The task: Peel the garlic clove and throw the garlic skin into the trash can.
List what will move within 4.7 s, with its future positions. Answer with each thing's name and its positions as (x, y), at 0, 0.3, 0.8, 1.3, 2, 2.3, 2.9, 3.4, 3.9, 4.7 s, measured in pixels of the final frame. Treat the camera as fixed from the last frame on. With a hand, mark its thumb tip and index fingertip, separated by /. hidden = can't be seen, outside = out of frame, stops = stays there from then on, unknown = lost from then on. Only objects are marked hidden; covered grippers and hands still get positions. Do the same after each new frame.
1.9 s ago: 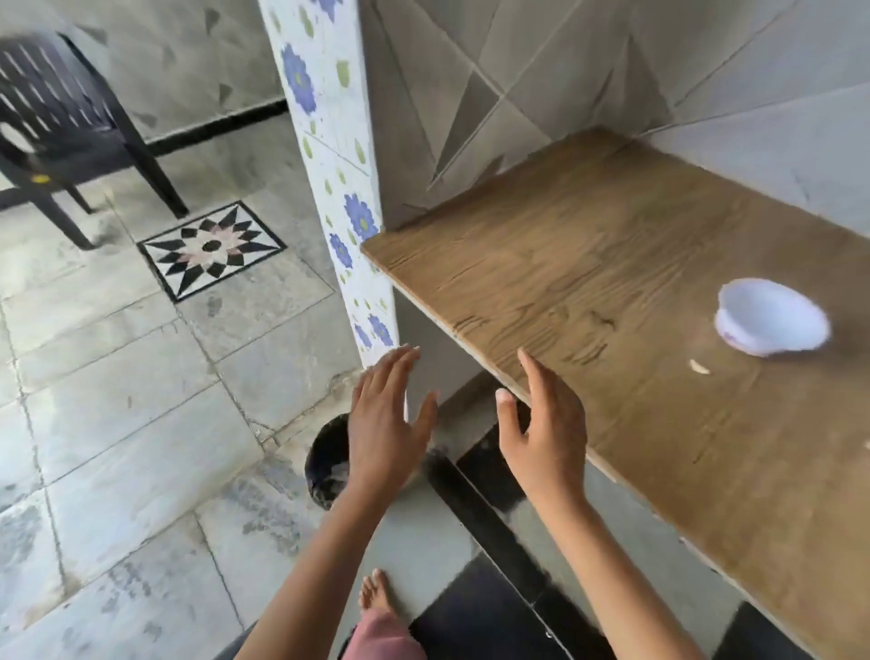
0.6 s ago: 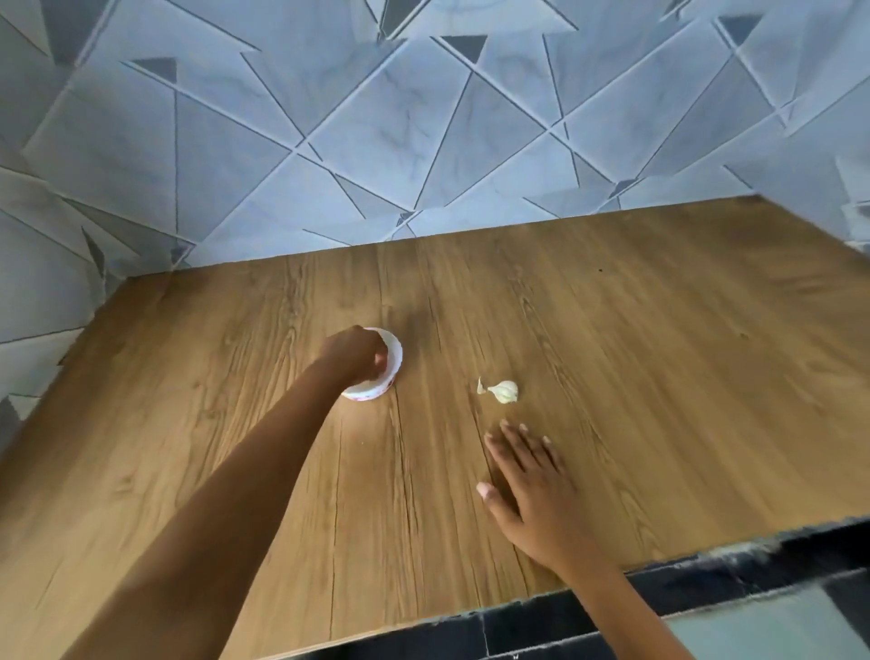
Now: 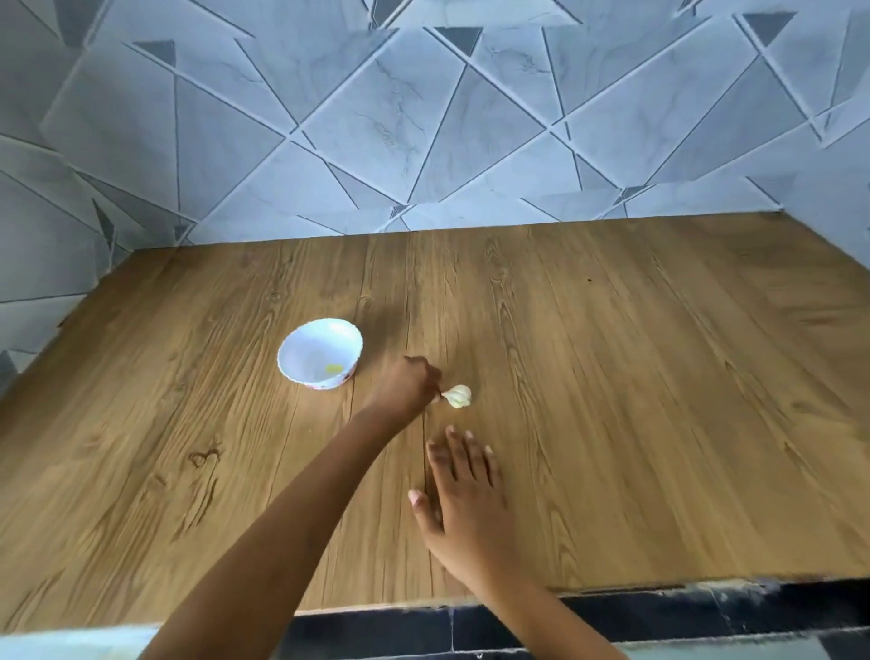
small garlic clove: (403, 430) (397, 449) (386, 482) (379, 498) (378, 491) (390, 494) (390, 468) (387, 466) (375, 465) (377, 481)
left hand: (433, 389)/(438, 385) (397, 436)/(398, 429) (385, 476)/(379, 490) (383, 491)/(378, 492) (388, 484)/(380, 487) (394, 489)/(391, 488) (388, 463)/(388, 466) (376, 461)/(374, 468) (372, 468)/(375, 459) (381, 483)/(382, 486)
right hand: (412, 482)/(430, 429) (418, 481)/(434, 427) (413, 491)/(427, 436) (412, 495)/(428, 436) (411, 496)/(428, 439) (411, 496)/(414, 462) (401, 464)/(397, 465) (393, 458)/(389, 462) (390, 475)/(400, 479) (390, 471)/(393, 475)

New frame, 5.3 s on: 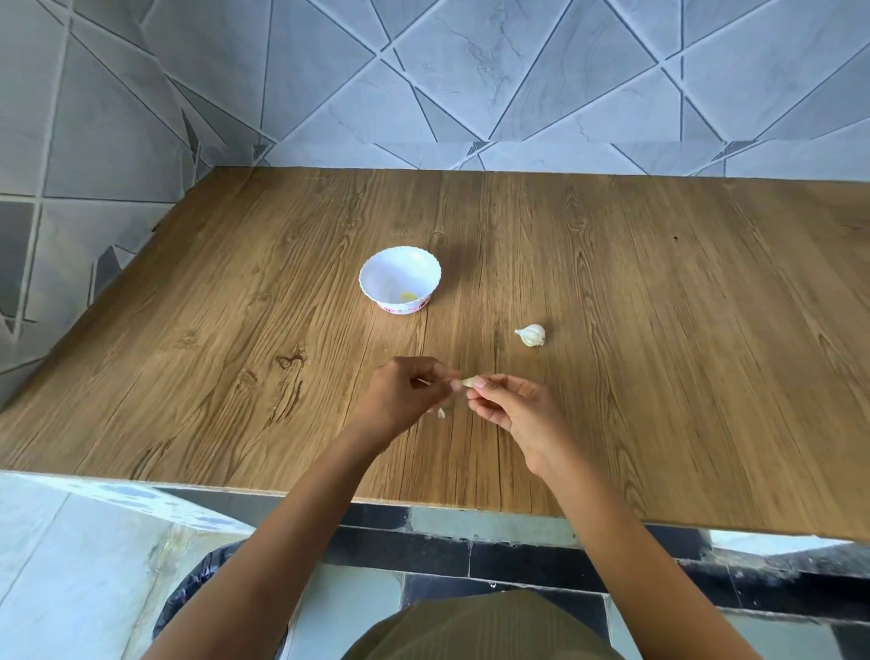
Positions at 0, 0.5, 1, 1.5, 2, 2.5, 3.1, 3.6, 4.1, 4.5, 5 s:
right hand: (471, 382)/(469, 382) (472, 384)/(474, 392) (472, 399)/(464, 403) (470, 393)/(460, 395) (471, 393)/(457, 397) (465, 383)/(463, 380) (457, 394)/(461, 380) (458, 399)/(463, 385) (472, 397)/(472, 382) (474, 395)/(478, 381) (471, 386)/(470, 376)

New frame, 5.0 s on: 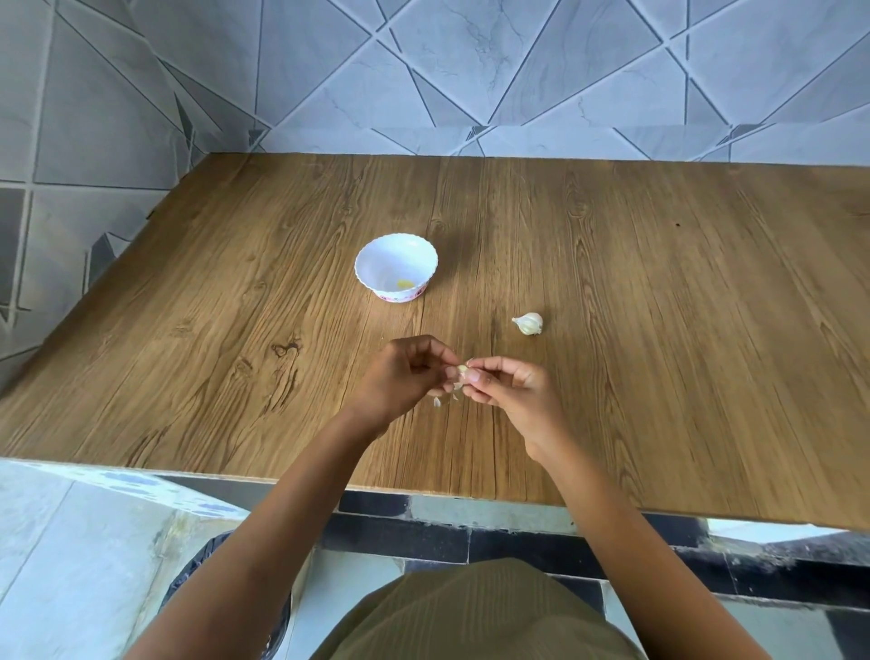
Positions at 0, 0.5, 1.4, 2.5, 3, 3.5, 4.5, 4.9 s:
small garlic clove: (461, 370) (451, 366) (442, 369) hidden (372, 333) stops
papery garlic skin pieces: (446, 397) (446, 397) (446, 397) (446, 397) (484, 396) (494, 418) (580, 420) (588, 413)
left hand: (452, 372)/(457, 367) (441, 369)/(449, 363) (434, 373)/(438, 367) (369, 343)/(394, 329) (432, 375)/(463, 361) (428, 397)/(467, 398) (508, 385)/(523, 384) (421, 359)/(456, 352)
right hand: (465, 374)/(465, 364) (463, 378)/(467, 384) (452, 376)/(448, 376) (481, 411)/(497, 371) (491, 408)/(508, 361) (505, 402)/(516, 362) (518, 371)/(500, 364) (536, 368)/(507, 359)

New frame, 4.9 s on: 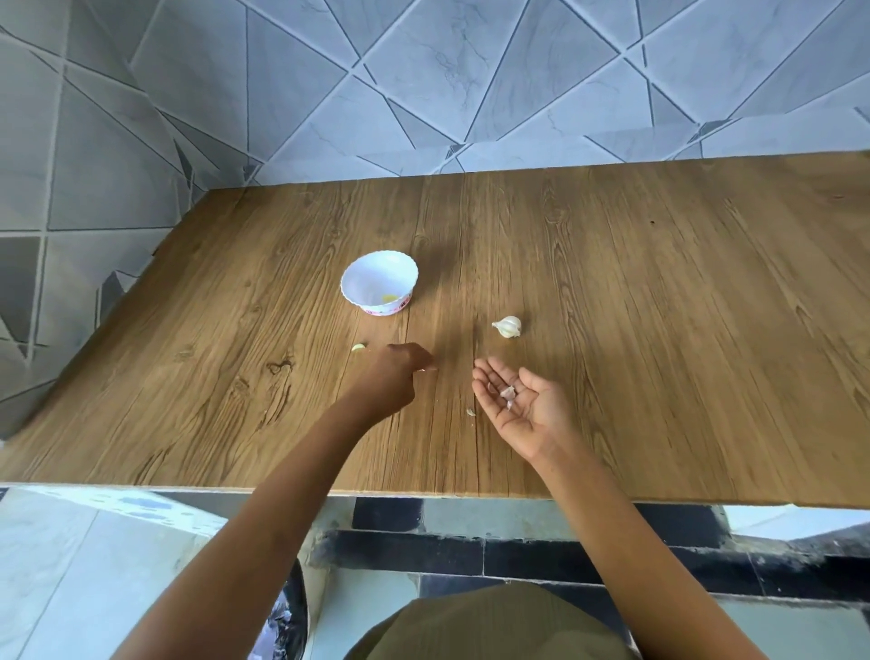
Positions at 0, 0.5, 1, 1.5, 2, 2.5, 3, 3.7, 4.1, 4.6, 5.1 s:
papery garlic skin pieces: (508, 395) (522, 387) (515, 400) (470, 399) (387, 410) (413, 408) (515, 398) (519, 409) (505, 412) (494, 405) (486, 390)
left hand: (402, 368)/(436, 359) (471, 406)/(485, 405) (454, 382)/(465, 375) (400, 372)/(419, 372) (314, 426)/(319, 425) (403, 397)/(407, 396) (408, 378)/(434, 369) (429, 405)/(442, 408) (438, 393)/(445, 391) (476, 392)/(488, 388) (382, 401)/(386, 387)
right hand: (510, 368)/(480, 362) (528, 358)/(499, 349) (516, 368)/(487, 364) (472, 369)/(442, 366) (405, 377)/(372, 379) (434, 379)/(405, 376) (527, 369)/(497, 362) (527, 375)/(497, 368) (509, 377)/(479, 372) (493, 375)/(474, 375) (479, 362)/(449, 358)

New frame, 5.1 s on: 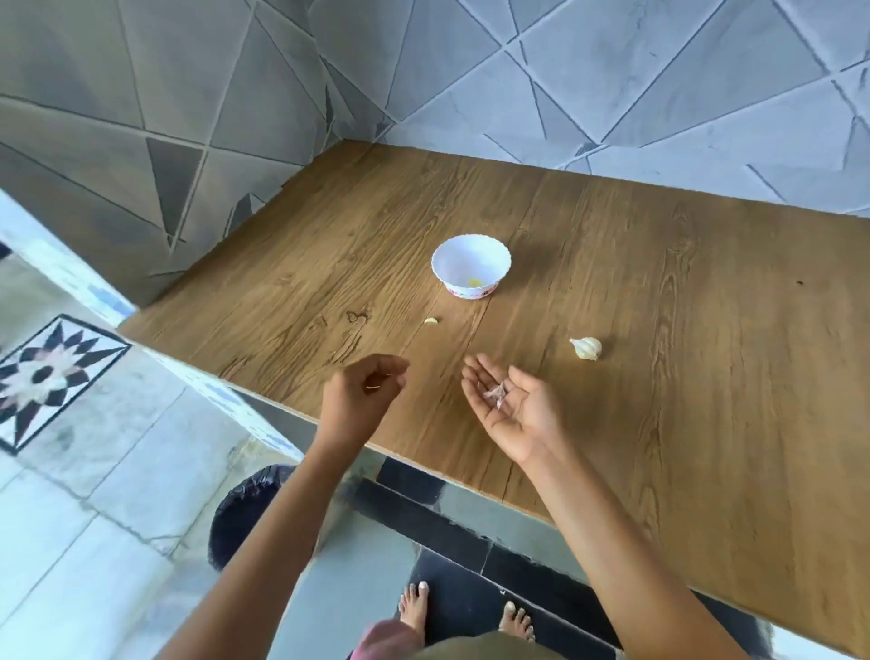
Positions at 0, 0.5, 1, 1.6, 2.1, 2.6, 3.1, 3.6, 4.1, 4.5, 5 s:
white garlic bulb: (587, 348) (587, 348) (587, 348) (587, 348) (587, 348) (587, 348) (587, 348) (587, 348) (587, 348) (587, 348) (533, 336)
papery garlic skin pieces: (496, 395) (244, 444) (175, 528) hidden hidden hidden hidden hidden hidden hidden hidden
left hand: (398, 386)/(404, 374) (153, 487)/(151, 465) (110, 576)/(116, 557) (240, 549)/(244, 533) (235, 578)/(241, 572) (151, 568)/(146, 561) (48, 483)/(30, 452) (356, 347)/(368, 323) (387, 266)/(405, 264) (411, 266)/(419, 269) (540, 328)/(552, 322)
right hand: (500, 366)/(470, 357) (242, 421)/(206, 431) (175, 511)/(151, 524) (254, 533)/(256, 548) (231, 544)/(228, 554) (178, 534)/(180, 520) (134, 441)/(131, 411) (439, 374)/(447, 343) (444, 367)/(454, 330) (442, 361)/(452, 334) (558, 368)/(571, 344)

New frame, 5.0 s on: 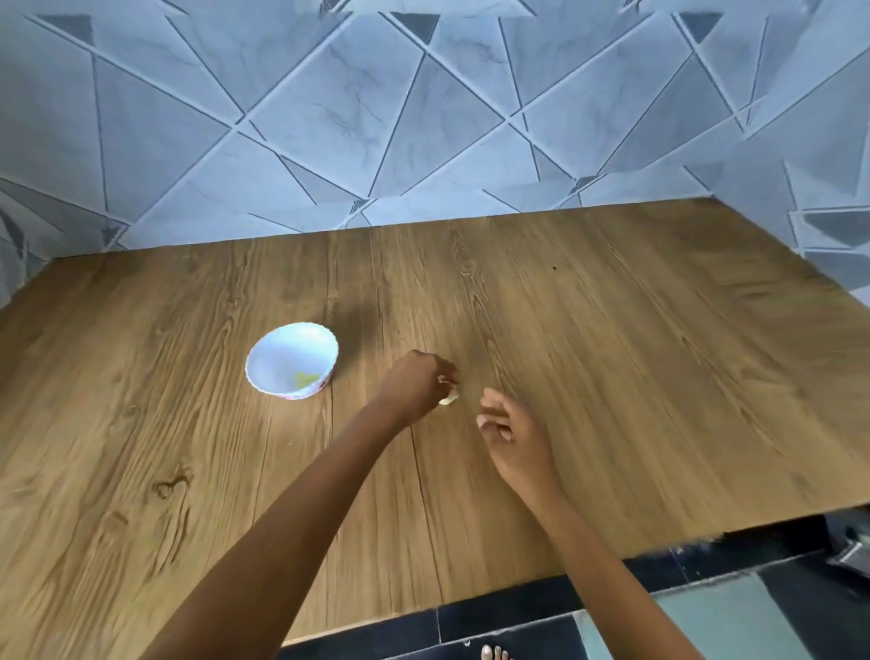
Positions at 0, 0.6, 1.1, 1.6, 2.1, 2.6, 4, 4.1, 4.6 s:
white garlic bulb: (449, 395) (461, 390) (458, 410) (452, 406) (449, 404) (446, 384) (447, 393) stops
unpeeled garlic clove: hidden hidden hidden hidden hidden (394, 419) (389, 473) stops
left hand: (449, 381)/(457, 371) (461, 385)/(460, 377) (455, 406)/(451, 395) (442, 404)/(445, 403) (439, 405)/(440, 401) (401, 419)/(392, 419) (388, 477)/(389, 470) (390, 474)/(392, 465) (390, 467)/(384, 482)
right hand: (481, 418)/(482, 389) (462, 387)/(453, 370) (454, 408)/(442, 393) (453, 404)/(439, 399) (446, 391)/(440, 395) (437, 399)/(445, 365) (404, 482)/(392, 470) (400, 471)/(395, 477) (390, 460)/(390, 489)

